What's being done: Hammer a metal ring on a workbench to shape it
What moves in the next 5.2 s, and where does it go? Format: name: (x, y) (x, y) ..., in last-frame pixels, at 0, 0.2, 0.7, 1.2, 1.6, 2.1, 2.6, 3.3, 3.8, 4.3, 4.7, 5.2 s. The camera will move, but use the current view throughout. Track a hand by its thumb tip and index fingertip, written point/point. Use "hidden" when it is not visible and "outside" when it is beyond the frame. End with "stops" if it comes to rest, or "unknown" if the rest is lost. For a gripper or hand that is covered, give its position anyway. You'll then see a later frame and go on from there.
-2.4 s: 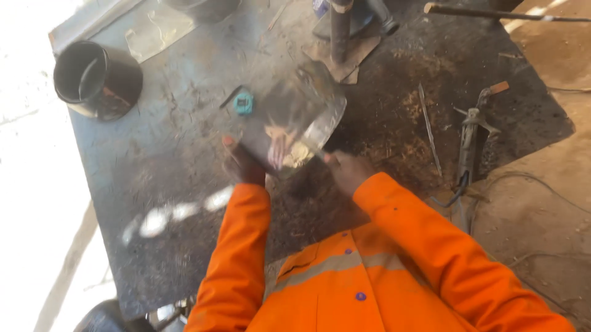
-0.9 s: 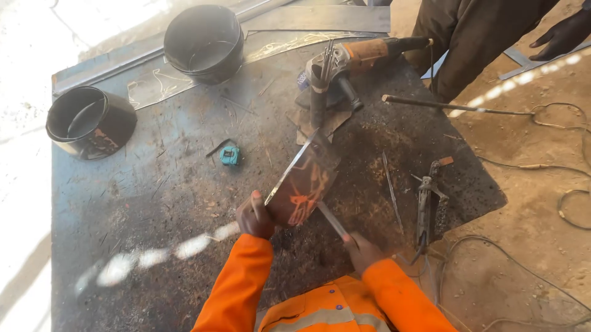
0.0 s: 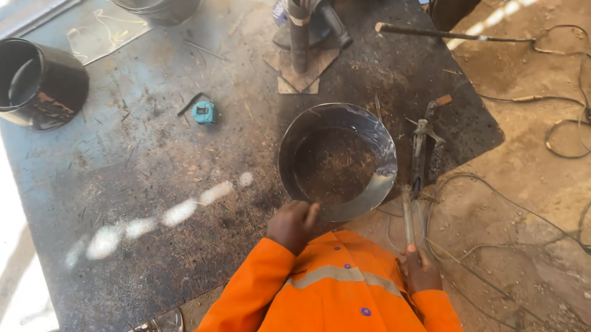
sheet metal ring with orange markings: (338, 162) (338, 165) (314, 151) (302, 137) (300, 134) (295, 125) (303, 122) (316, 128) (315, 128) (302, 160) (309, 163) (315, 168)
hammer with metal handle: (409, 221) (410, 217) (410, 216) (409, 203) (481, 128) (360, 170) (470, 89) (420, 87) (389, 85) (396, 191) (395, 196) (392, 196)
left hand: (319, 207)/(307, 222) (305, 200)/(294, 219) (283, 194)/(293, 202) (274, 185)/(278, 185) (271, 182)/(274, 188) (265, 174)/(265, 181) (266, 169)/(268, 177) (269, 168)/(271, 168) (273, 171)/(273, 185) (265, 190)/(266, 207) (287, 207)/(291, 222) (302, 228)/(295, 212)
right hand: (413, 242)/(400, 258) (411, 241)/(403, 255) (408, 241)/(405, 250) (422, 235)/(412, 242) (419, 175)/(410, 161) (385, 199)/(383, 208) (426, 140)/(405, 136) unknown

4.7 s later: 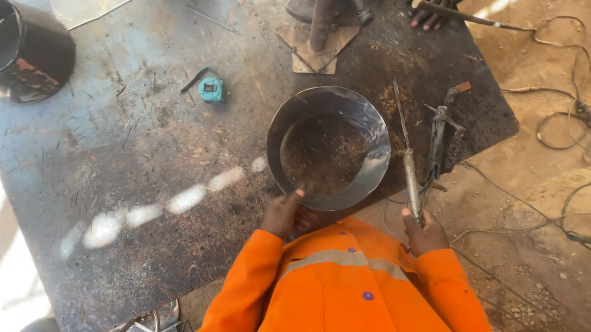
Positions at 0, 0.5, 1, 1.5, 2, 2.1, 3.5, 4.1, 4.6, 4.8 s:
sheet metal ring with orange markings: (328, 148) (334, 154) (348, 118) (327, 101) (339, 94) (341, 90) (314, 133) (341, 142) (326, 124) (317, 140)
hammer with metal handle: (412, 184) (410, 185) (433, 179) (405, 116) (488, 101) (442, 128) (403, 186) (448, 126) (419, 143) (418, 169)
left hand: (304, 194)/(307, 210) (319, 216)/(312, 200) (351, 115)/(321, 125) (349, 38)/(339, 64) (388, 30)/(366, 69) (397, 14)/(378, 46) (250, 102)/(266, 148) (306, 86)/(306, 122) (280, 82)/(283, 124) (257, 125)/(269, 145)
right hand: (404, 211)/(415, 215) (400, 212)/(421, 212) (434, 208)/(427, 214) (434, 156)/(432, 161) (483, 156)/(451, 169) (445, 172)/(422, 187) (413, 214)/(401, 230) (466, 175)/(448, 186) (422, 180)/(402, 198) (426, 197)/(412, 216)

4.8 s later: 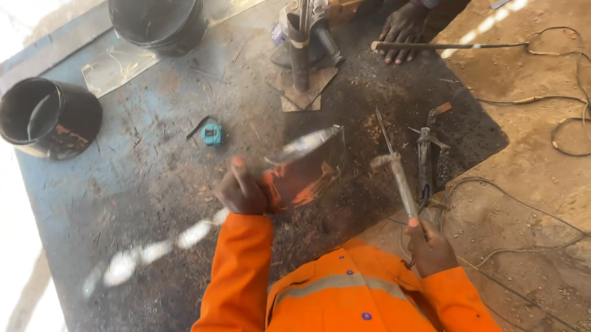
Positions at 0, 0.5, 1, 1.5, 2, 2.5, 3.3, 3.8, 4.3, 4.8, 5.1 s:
sheet metal ring with orange markings: (300, 171) (310, 199) (308, 196) (310, 197) (267, 183) (258, 187) (290, 176) (280, 164) (282, 173) (287, 174) (275, 168)
hammer with metal handle: (404, 190) (397, 209) (399, 211) (399, 216) (400, 213) (402, 209) (402, 206) (396, 189) (364, 162) (499, 110) (368, 172)
left hand: (240, 163)/(253, 179) (310, 243)/(300, 248) (228, 221)/(239, 236) (287, 246)/(282, 269) (287, 231)/(307, 249) (284, 242)/(283, 255) (263, 214)/(255, 206) (208, 171)/(220, 197) (208, 170)/(220, 197) (215, 172)/(220, 200) (202, 172)/(212, 193)
right hand: (413, 218)/(405, 237) (393, 233)/(400, 249) (396, 238)/(407, 251) (390, 242)/(403, 255) (392, 239)/(407, 266) (395, 236)/(411, 257) (399, 231)/(414, 238) (409, 213)/(410, 226) (374, 192)/(373, 208) (468, 182)/(435, 190) (387, 201)/(384, 221)

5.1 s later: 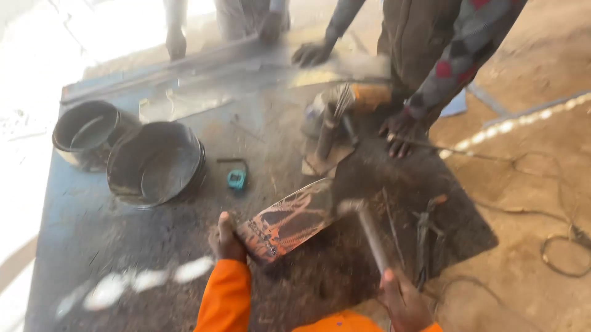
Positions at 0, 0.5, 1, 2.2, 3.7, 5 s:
sheet metal ring with orange markings: (288, 219) (313, 238) (309, 254) (310, 256) (281, 219) hidden
hammer with metal handle: (373, 240) (377, 271) (376, 263) (379, 264) (395, 240) (368, 267)
left hand: (225, 209)/(228, 230) (289, 254)/(287, 274) (292, 290)/(283, 296) (264, 262)/(263, 286) (264, 258)/(271, 267) unknown
right hand: (388, 270)/(383, 290) (384, 285)/(379, 301) (385, 289)/(373, 305) (388, 289)/(374, 305) (403, 269)/(392, 285) (362, 293)/(376, 291)

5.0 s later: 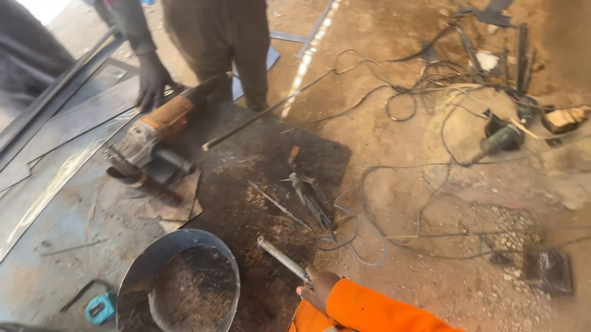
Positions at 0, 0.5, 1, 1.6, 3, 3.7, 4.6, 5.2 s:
sheet metal ring with orange markings: hidden hidden (208, 299) (182, 311) (225, 297) (235, 295) (198, 295) (209, 289)
hammer with metal handle: (286, 262) (287, 261) (287, 258) (324, 218) (349, 201) (329, 242) (314, 245) (292, 247)
right hand: (297, 290)/(307, 271) (291, 279)/(304, 260) (294, 264)/(307, 278) (308, 256)/(304, 266) (355, 228)/(342, 234) (344, 255)/(348, 285) (327, 257)/(342, 280) (299, 269)/(320, 244)

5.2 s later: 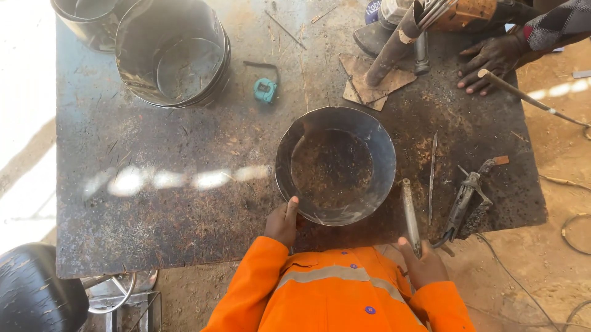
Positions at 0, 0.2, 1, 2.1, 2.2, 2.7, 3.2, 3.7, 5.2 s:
sheet metal ring with orange markings: (335, 166) (334, 166) (334, 162) (312, 154) (319, 160) (347, 197) (324, 191) (315, 211) (331, 162)
hammer with metal handle: (410, 217) (410, 218) (407, 222) (412, 181) (408, 200) (405, 228) (401, 214) (402, 216) (394, 187)
left hand: (294, 198)/(298, 223) (294, 198)/(299, 222) (327, 228)/(319, 210) (249, 141)/(259, 175) (256, 152)/(265, 184) (353, 212)/(334, 227) (274, 189)/(258, 174) (249, 206)/(254, 196) (266, 229)/(222, 211)
right hand: (402, 238)/(425, 241) (400, 240)/(424, 241) (397, 247)/(420, 246) (418, 210)/(406, 229) (408, 224)/(402, 236) (397, 235)/(397, 254) (390, 231)/(409, 240) (385, 236)/(401, 242) (373, 221)/(406, 202)

